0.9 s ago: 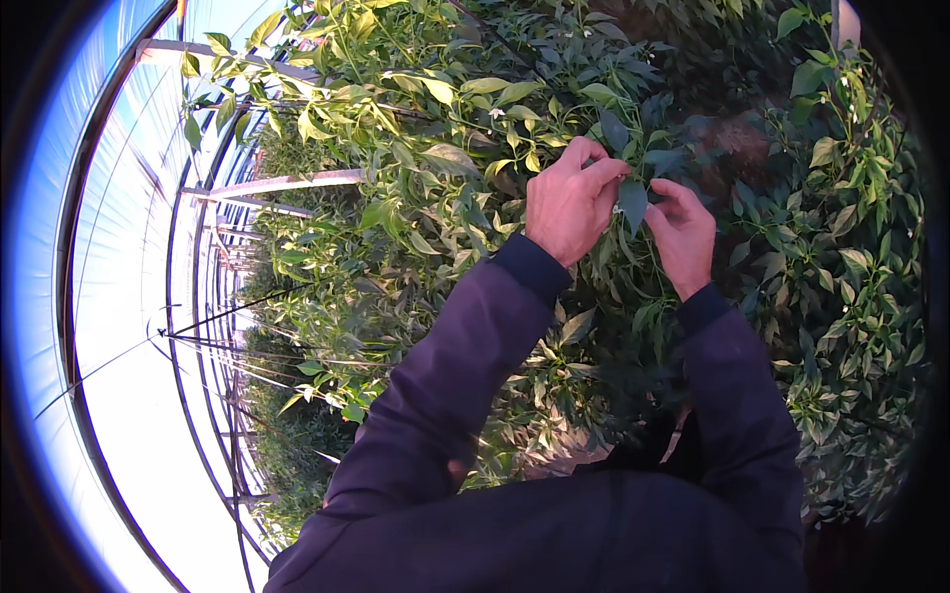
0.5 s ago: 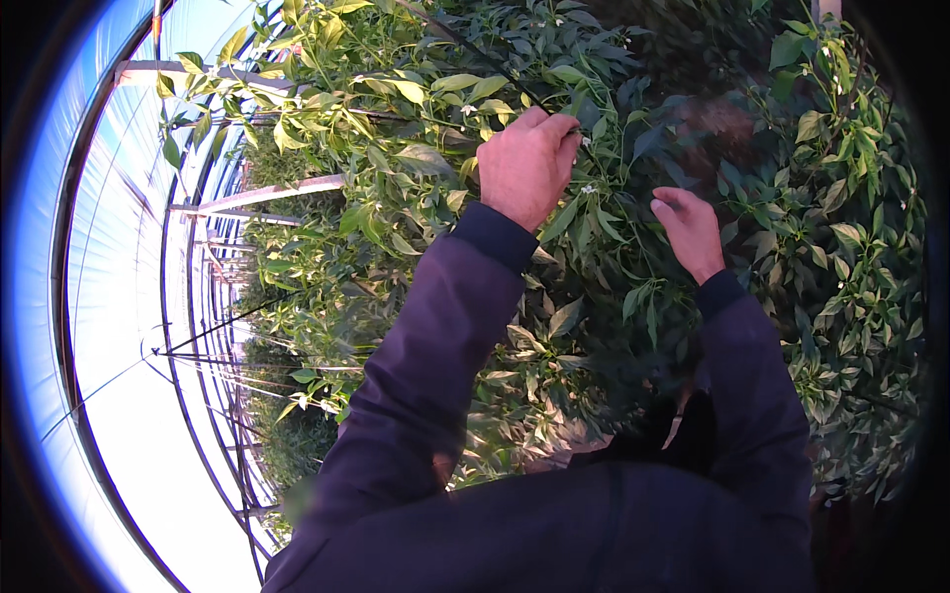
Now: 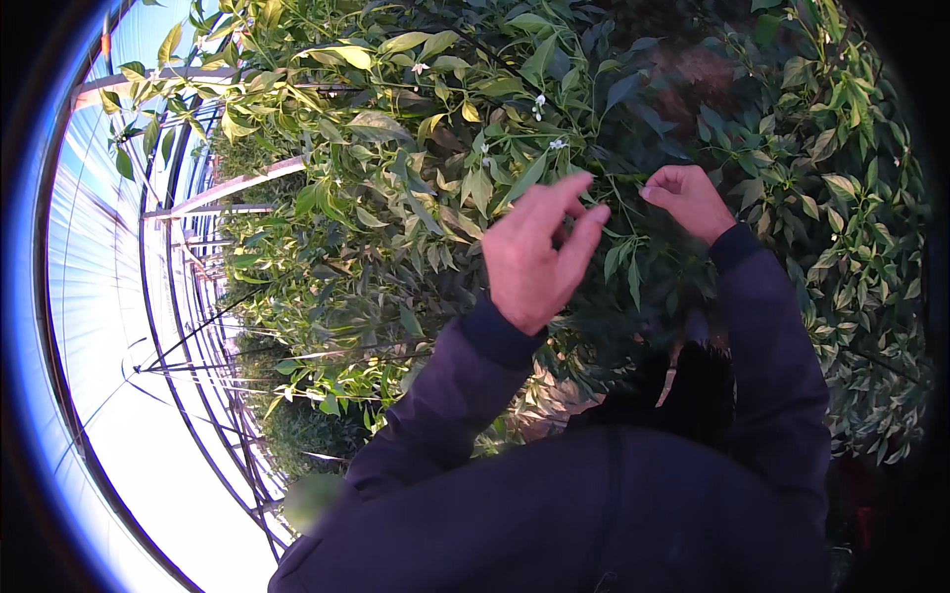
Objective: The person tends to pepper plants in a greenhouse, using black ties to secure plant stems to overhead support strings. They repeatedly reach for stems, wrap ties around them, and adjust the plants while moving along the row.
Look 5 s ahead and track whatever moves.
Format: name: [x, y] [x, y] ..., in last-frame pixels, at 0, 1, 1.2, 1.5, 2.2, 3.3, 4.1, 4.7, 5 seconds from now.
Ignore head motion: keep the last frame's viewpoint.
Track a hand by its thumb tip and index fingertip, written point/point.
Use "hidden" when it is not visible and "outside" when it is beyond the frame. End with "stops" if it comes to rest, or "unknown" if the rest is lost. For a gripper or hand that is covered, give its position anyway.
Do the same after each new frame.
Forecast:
black plant tie: [631, 184] [711, 207] [712, 213] [703, 221] [638, 306] [567, 228] [593, 225] [591, 218] [598, 240]
pepper stem with long green peppers: hidden [658, 261] [643, 258] [566, 235] [525, 230] [549, 231] [565, 222] [565, 208] [571, 190]
left hand: [597, 218]/[584, 180] [677, 288]/[678, 266] [653, 280]/[655, 270] [585, 241]/[578, 234] [532, 219]/[538, 227] [562, 232]/[559, 236] [580, 217]/[578, 223] [576, 201]/[577, 205] [587, 180]/[584, 182]
right hand: [645, 192]/[647, 193] [724, 216]/[720, 219] [725, 222]/[721, 224] [716, 228]/[712, 231] [645, 308]/[643, 308] [569, 237]/[565, 233] [575, 230]/[593, 227] [601, 220]/[599, 211] [612, 271]/[610, 267]

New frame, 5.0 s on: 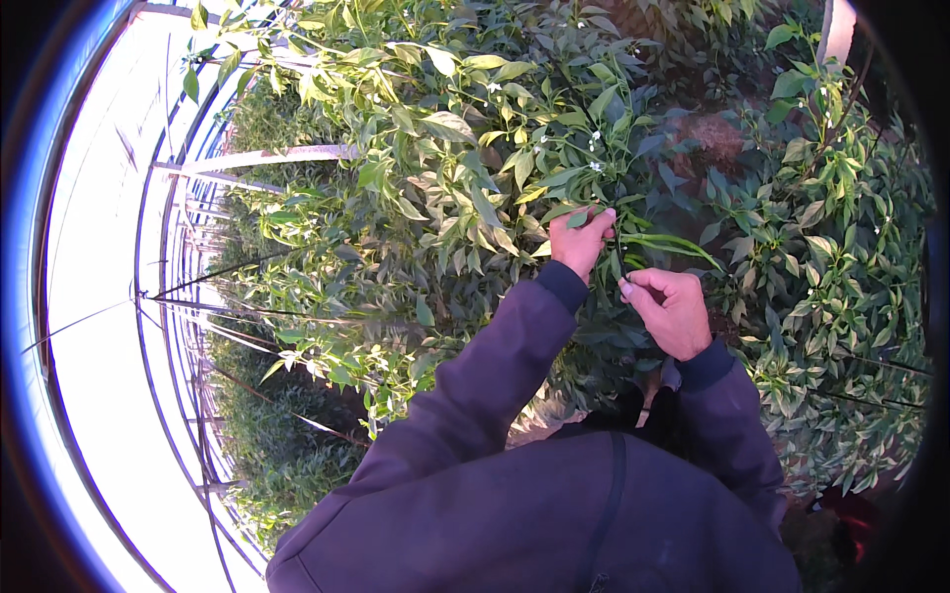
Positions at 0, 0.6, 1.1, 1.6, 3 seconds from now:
black plant tie: [620, 259] [679, 212] [681, 182] [617, 200] [613, 201]
right hand: [628, 286]/[626, 283] [712, 223]/[713, 214] [726, 164]/[731, 157] [618, 196]/[625, 198] [613, 188]/[618, 195]

